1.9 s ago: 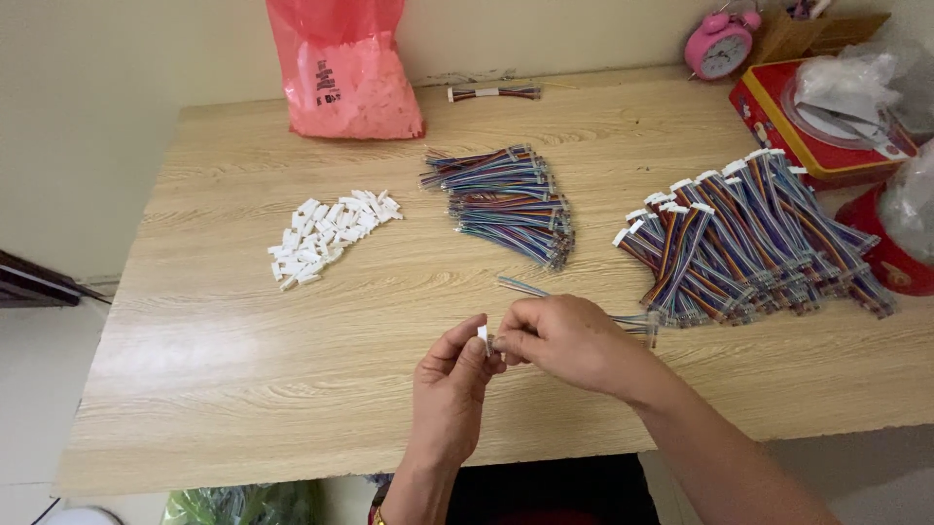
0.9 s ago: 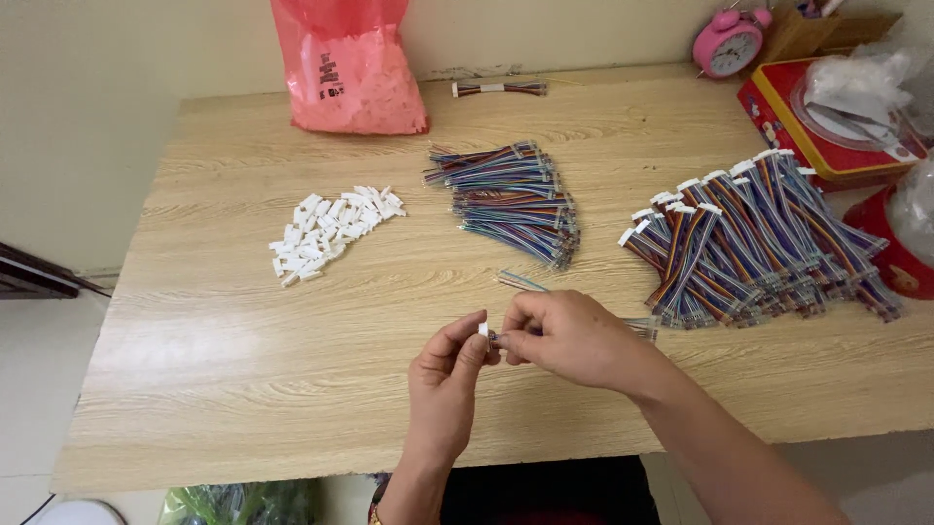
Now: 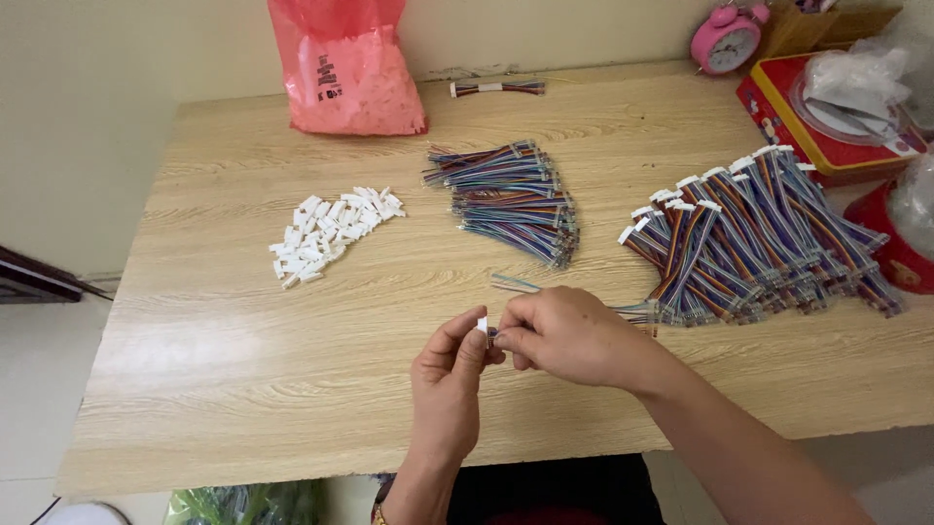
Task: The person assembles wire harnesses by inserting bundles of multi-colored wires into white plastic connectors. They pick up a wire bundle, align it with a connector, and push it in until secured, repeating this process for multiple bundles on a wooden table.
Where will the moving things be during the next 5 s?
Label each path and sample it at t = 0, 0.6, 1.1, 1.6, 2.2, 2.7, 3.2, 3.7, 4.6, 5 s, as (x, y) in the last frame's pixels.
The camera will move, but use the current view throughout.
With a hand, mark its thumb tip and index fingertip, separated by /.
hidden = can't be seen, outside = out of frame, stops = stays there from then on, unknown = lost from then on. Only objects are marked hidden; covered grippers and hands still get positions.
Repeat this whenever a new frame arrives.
white plastic connector: (483, 328) (481, 328) (479, 330) (474, 337) (419, 325) (425, 332) (411, 325) hidden hidden hidden
multi-colored wire bundle: (571, 325) (568, 329) (564, 327) (557, 330) (506, 322) (497, 323) (491, 314) (492, 327) (517, 353) (520, 358)
left hand: (479, 335)/(485, 312) (475, 334)/(481, 314) (475, 338)/(481, 319) (472, 343)/(478, 324) (412, 329)/(417, 309) (413, 329)/(415, 317) (515, 324)/(512, 316) (484, 311)/(494, 315) (471, 320)/(489, 317) (470, 322)/(485, 333)
right hand: (499, 341)/(514, 350) (495, 344)/(507, 350) (495, 348)/(504, 350) (485, 345)/(497, 356) (557, 292)/(556, 264) (546, 301)/(546, 315) (525, 315)/(528, 327) (534, 322)/(536, 333) (501, 324)/(505, 332) (503, 332)/(511, 340)

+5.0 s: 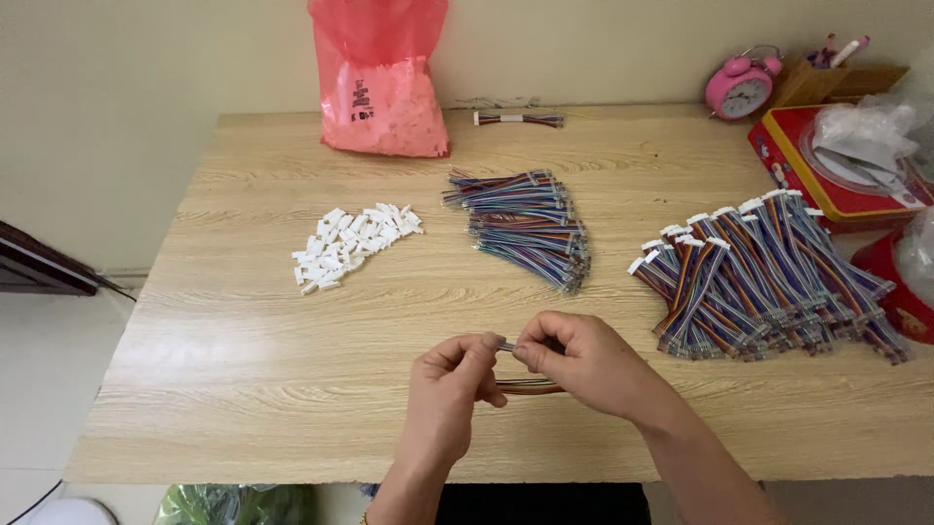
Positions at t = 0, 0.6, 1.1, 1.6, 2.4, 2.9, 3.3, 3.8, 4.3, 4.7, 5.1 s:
multi-colored wire bundle: (533, 376) (557, 377) (558, 373) (567, 374) (581, 377) (584, 376) (587, 378) (583, 376) (586, 375) (582, 373) (549, 354)
left hand: (485, 338)/(499, 350) (465, 346)/(464, 329) (478, 356)/(493, 361) (477, 355)/(493, 365) (478, 355)/(496, 367) (489, 360)/(505, 361) (491, 362)/(504, 365) (494, 366)/(507, 367) (499, 367)/(511, 369) (497, 373)/(504, 383) (480, 355)/(489, 360)
right hand: (518, 350)/(524, 359) (523, 344)/(523, 353) (513, 361)/(525, 369) (514, 363)/(524, 364) (516, 374)/(533, 369) (518, 369)/(530, 369) (515, 368)/(529, 368) (523, 368)/(533, 367) (519, 373)/(535, 371) (514, 376)/(529, 372) (499, 353)/(507, 352)

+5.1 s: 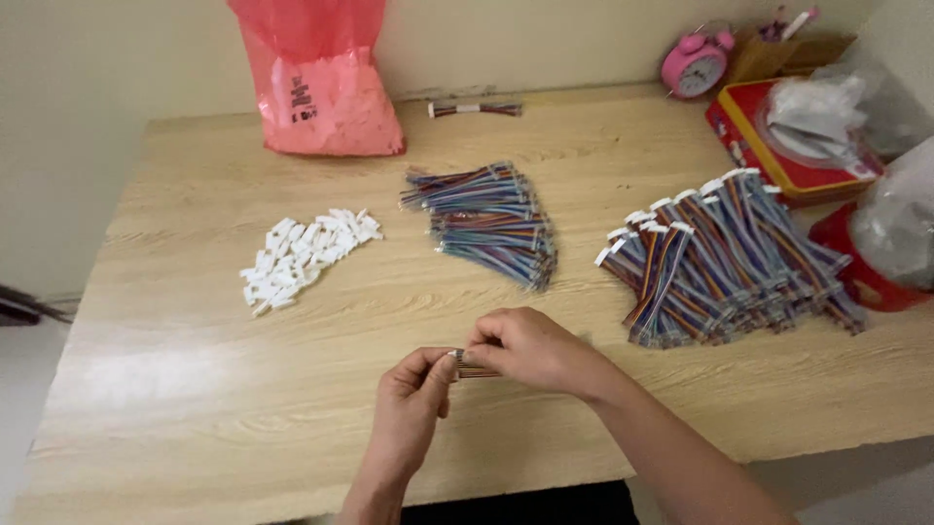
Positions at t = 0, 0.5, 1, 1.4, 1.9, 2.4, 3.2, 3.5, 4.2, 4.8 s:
white plastic connector: (454, 360) (422, 365) (425, 366) (422, 359) stops
multi-colored wire bundle: (520, 359) (487, 366) stops
multi-colored wire bundle: hidden (490, 236) (496, 176) (520, 224) (446, 317) (438, 316) (447, 319) (444, 322) (498, 349) (521, 344)
left hand: (453, 361)/(462, 365) (425, 365)/(416, 352) (436, 378)/(426, 352) (482, 374)/(486, 356) (475, 335)/(499, 328) (482, 344)/(489, 335) (478, 339)/(492, 344) (469, 334)/(485, 346) (435, 328)/(447, 328) (469, 346)/(486, 342)
right hand: (471, 358)/(480, 355) (516, 257)/(536, 231) (545, 185)/(549, 178) (571, 239)/(572, 228) (514, 351)/(515, 339) (506, 346)/(504, 322) (513, 345)/(509, 354) (515, 343)/(514, 356) (564, 333)/(575, 308) (487, 356)/(484, 366)

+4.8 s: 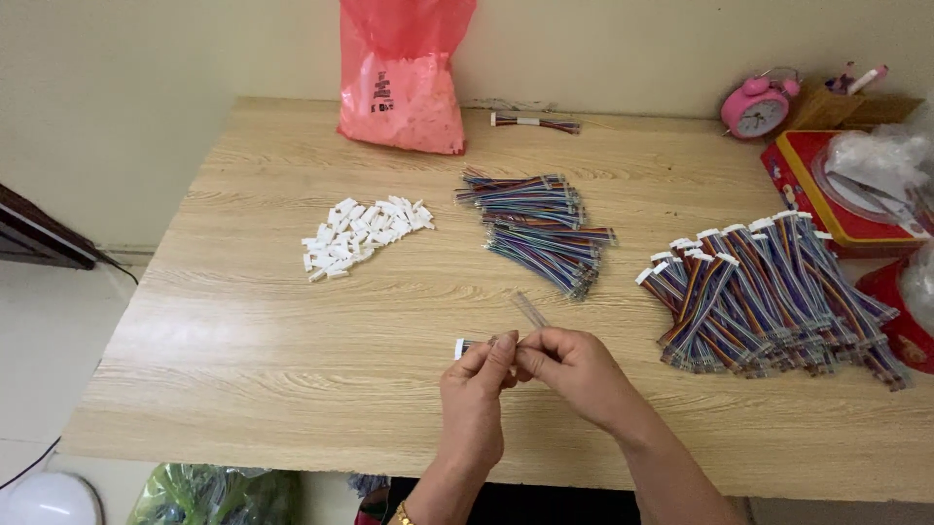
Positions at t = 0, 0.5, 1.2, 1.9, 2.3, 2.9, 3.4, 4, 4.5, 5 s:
multi-colored wire bundle: (555, 347) (566, 347) (562, 344) (560, 352) (567, 330) (572, 322) (579, 343) (584, 364) stops
white plastic connector: hidden hidden hidden hidden hidden (413, 226) (477, 328) (500, 359) (507, 351) (486, 348)
left hand: (505, 341)/(520, 340) (484, 337)/(510, 339) (496, 343)/(510, 336) (492, 341)/(502, 346) (414, 237)/(416, 226) (421, 234)/(424, 227) (480, 337)/(481, 326) (493, 362)/(504, 344) (506, 371)/(509, 334) (478, 354)/(488, 327)
right hand: (520, 354)/(515, 363) (527, 353)/(526, 364) (520, 347)/(517, 355) (512, 354)/(514, 360) (526, 327)/(532, 340) (533, 317)/(531, 326) (531, 344)/(530, 356) (529, 364)/(532, 377) (529, 364)/(526, 373) (527, 367)/(532, 381)

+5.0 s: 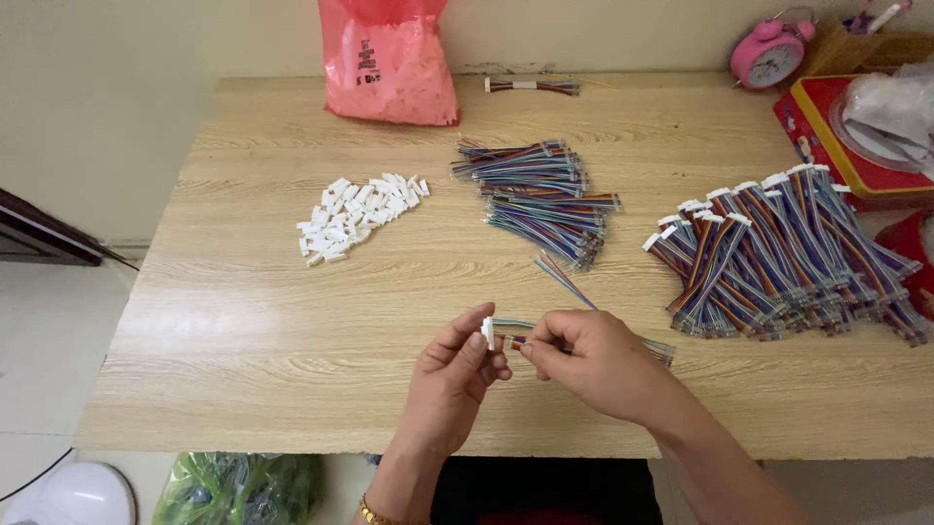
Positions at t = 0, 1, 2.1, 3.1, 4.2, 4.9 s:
white plastic connector: (487, 331) (495, 339) (495, 344) (506, 344) stops
left hand: (479, 337)/(488, 309) (487, 344)/(497, 315) (489, 351)/(499, 322) (503, 358)/(508, 328) stops

